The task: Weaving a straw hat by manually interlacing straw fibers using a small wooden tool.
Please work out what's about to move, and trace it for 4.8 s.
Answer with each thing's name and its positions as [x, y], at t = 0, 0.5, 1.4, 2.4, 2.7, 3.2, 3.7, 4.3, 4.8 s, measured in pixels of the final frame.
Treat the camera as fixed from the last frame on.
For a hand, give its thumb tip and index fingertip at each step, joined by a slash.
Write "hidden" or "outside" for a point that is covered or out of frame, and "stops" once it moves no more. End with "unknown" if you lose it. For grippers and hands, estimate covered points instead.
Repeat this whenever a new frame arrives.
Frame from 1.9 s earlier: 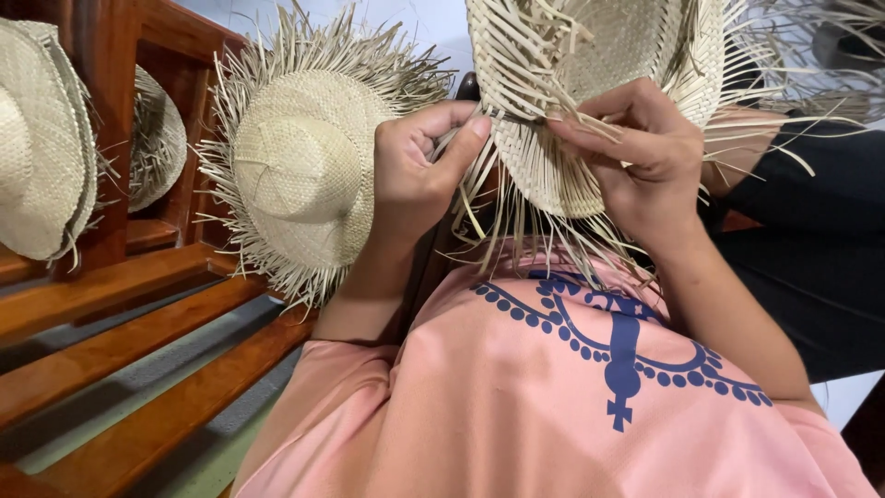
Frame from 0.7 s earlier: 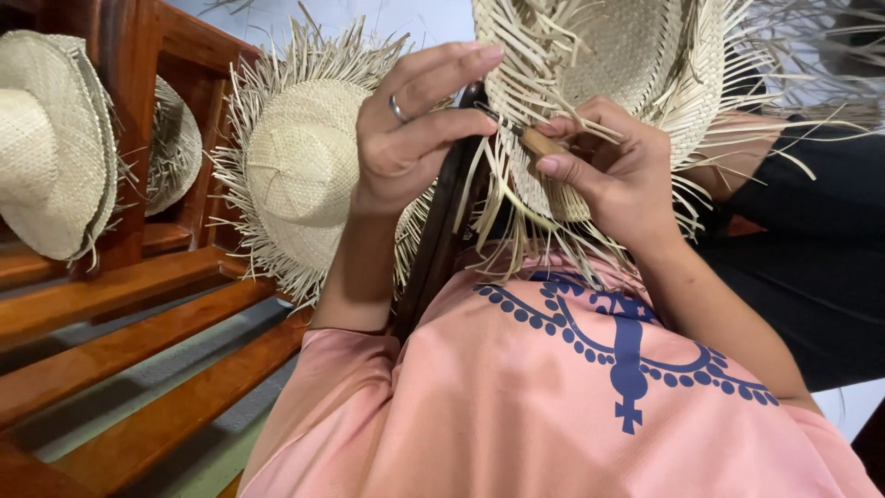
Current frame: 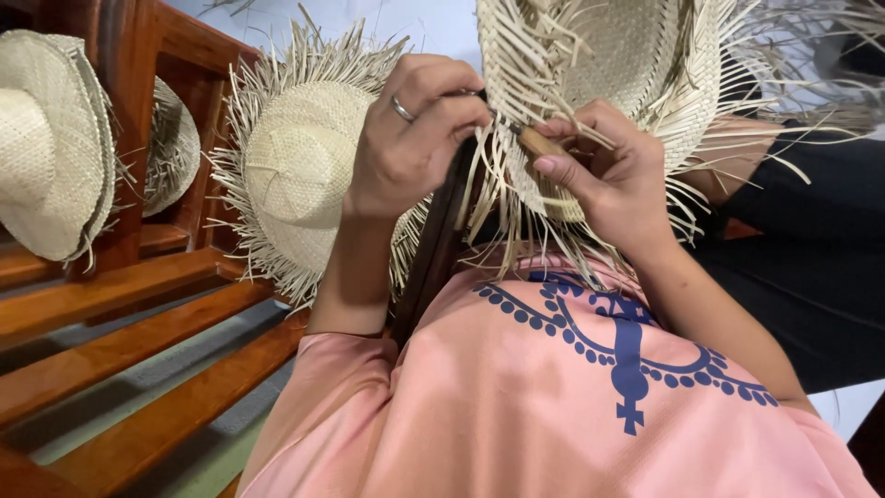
wooden-handled weaving tool: [536, 142] [533, 143] [535, 146] [531, 142] [521, 143] [546, 166] [599, 168] [612, 178] [595, 182]
left hand: [492, 107]/[484, 107] [461, 163]/[455, 156] [471, 122]/[471, 115] [434, 100]/[432, 107] [480, 131]/[487, 127] [487, 124]/[496, 120] [481, 124]/[493, 123] [469, 124]/[480, 128] [482, 120]/[487, 134]
right hand: [537, 159]/[547, 136] [534, 161]/[543, 135] [535, 162]/[544, 136] [531, 153]/[546, 135] [529, 157]/[536, 135] [565, 171]/[534, 142] [624, 181]/[596, 155] [630, 189]/[602, 164] [605, 194]/[582, 169]

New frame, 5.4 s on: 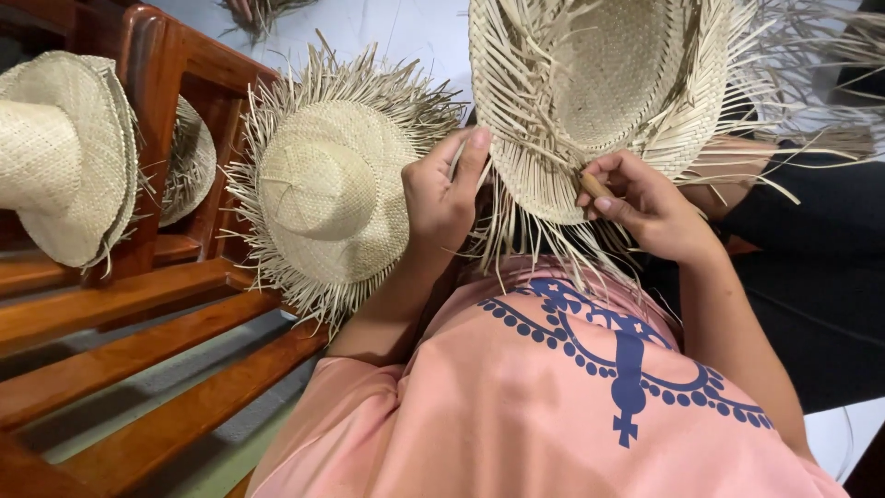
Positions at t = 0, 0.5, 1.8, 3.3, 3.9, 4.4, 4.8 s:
partly woven straw hat: [597, 89] [596, 91] [562, 78] [570, 88] stops
wooden-handled weaving tool: [592, 184] [584, 187] [534, 127] [541, 165] [539, 160] [533, 161] [531, 157]
left hand: [477, 137]/[497, 141] [482, 134]/[488, 129] [456, 134]/[469, 118] [479, 137]/[491, 130] [476, 126]/[488, 129] [479, 128]/[489, 125] [475, 127]/[483, 135]
right hand: [598, 202]/[586, 175] [588, 204]/[574, 191] [498, 135]/[538, 167] [551, 179]/[543, 155] [549, 173]/[541, 147] [539, 177]/[537, 145] [538, 171]/[533, 141]

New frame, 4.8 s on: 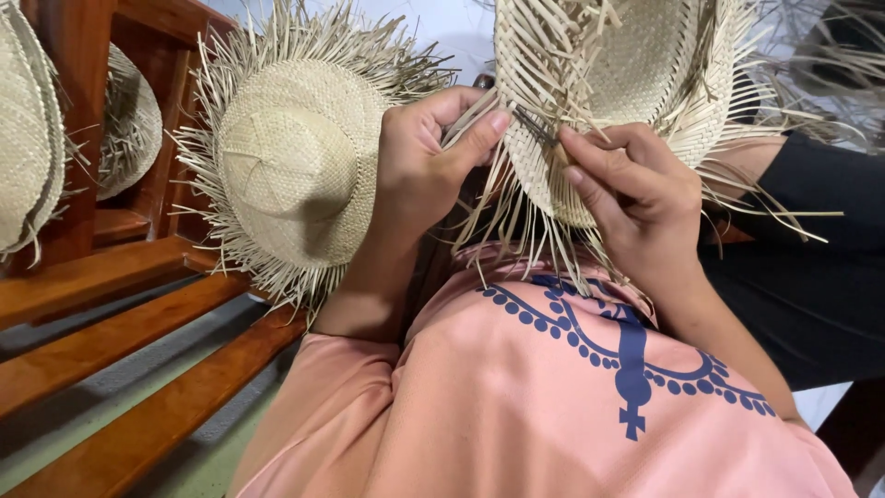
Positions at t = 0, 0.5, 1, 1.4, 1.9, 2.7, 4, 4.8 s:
wooden-handled weaving tool: [561, 152] [555, 156] [560, 150] [555, 153] [556, 152] [550, 134] [540, 138] [534, 145]
left hand: [505, 116]/[511, 125] [502, 118]/[505, 128] [503, 117]/[511, 115] [504, 118]/[511, 124] [498, 111]/[510, 133] [430, 114]/[487, 103] [482, 107]/[482, 105] [455, 90]/[456, 103]
right hand: [567, 168]/[567, 135] [556, 170]/[556, 134] [572, 172]/[563, 139] [560, 169]/[560, 135] [559, 169]/[565, 135] [550, 148]/[559, 122] [539, 152]/[545, 127] [528, 161]/[544, 141]

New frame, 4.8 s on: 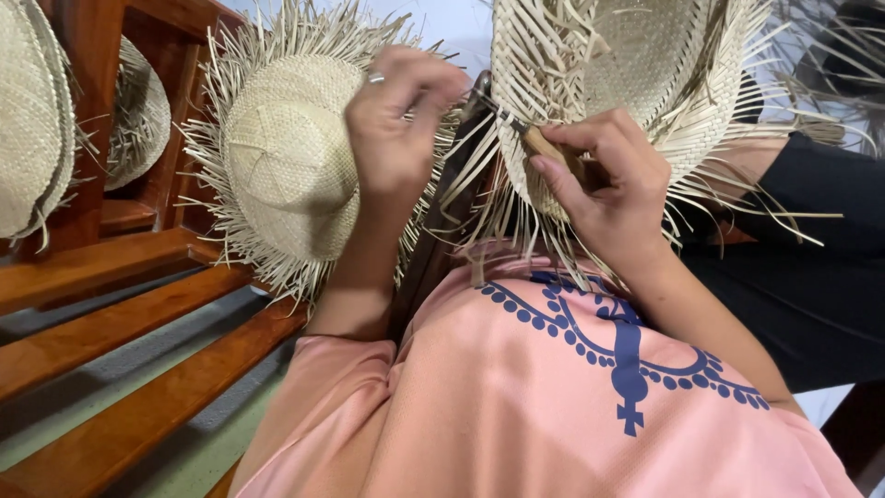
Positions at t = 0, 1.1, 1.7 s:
partly woven straw hat: [618, 72] [627, 80] [634, 83]
wooden-handled weaving tool: [538, 141] [562, 166] [575, 190]
left hand: [461, 85]/[462, 98] [521, 127]/[516, 113] [538, 144]/[533, 128]
right hand: [531, 156]/[548, 137] [576, 185]/[561, 155] [589, 201]/[574, 171]

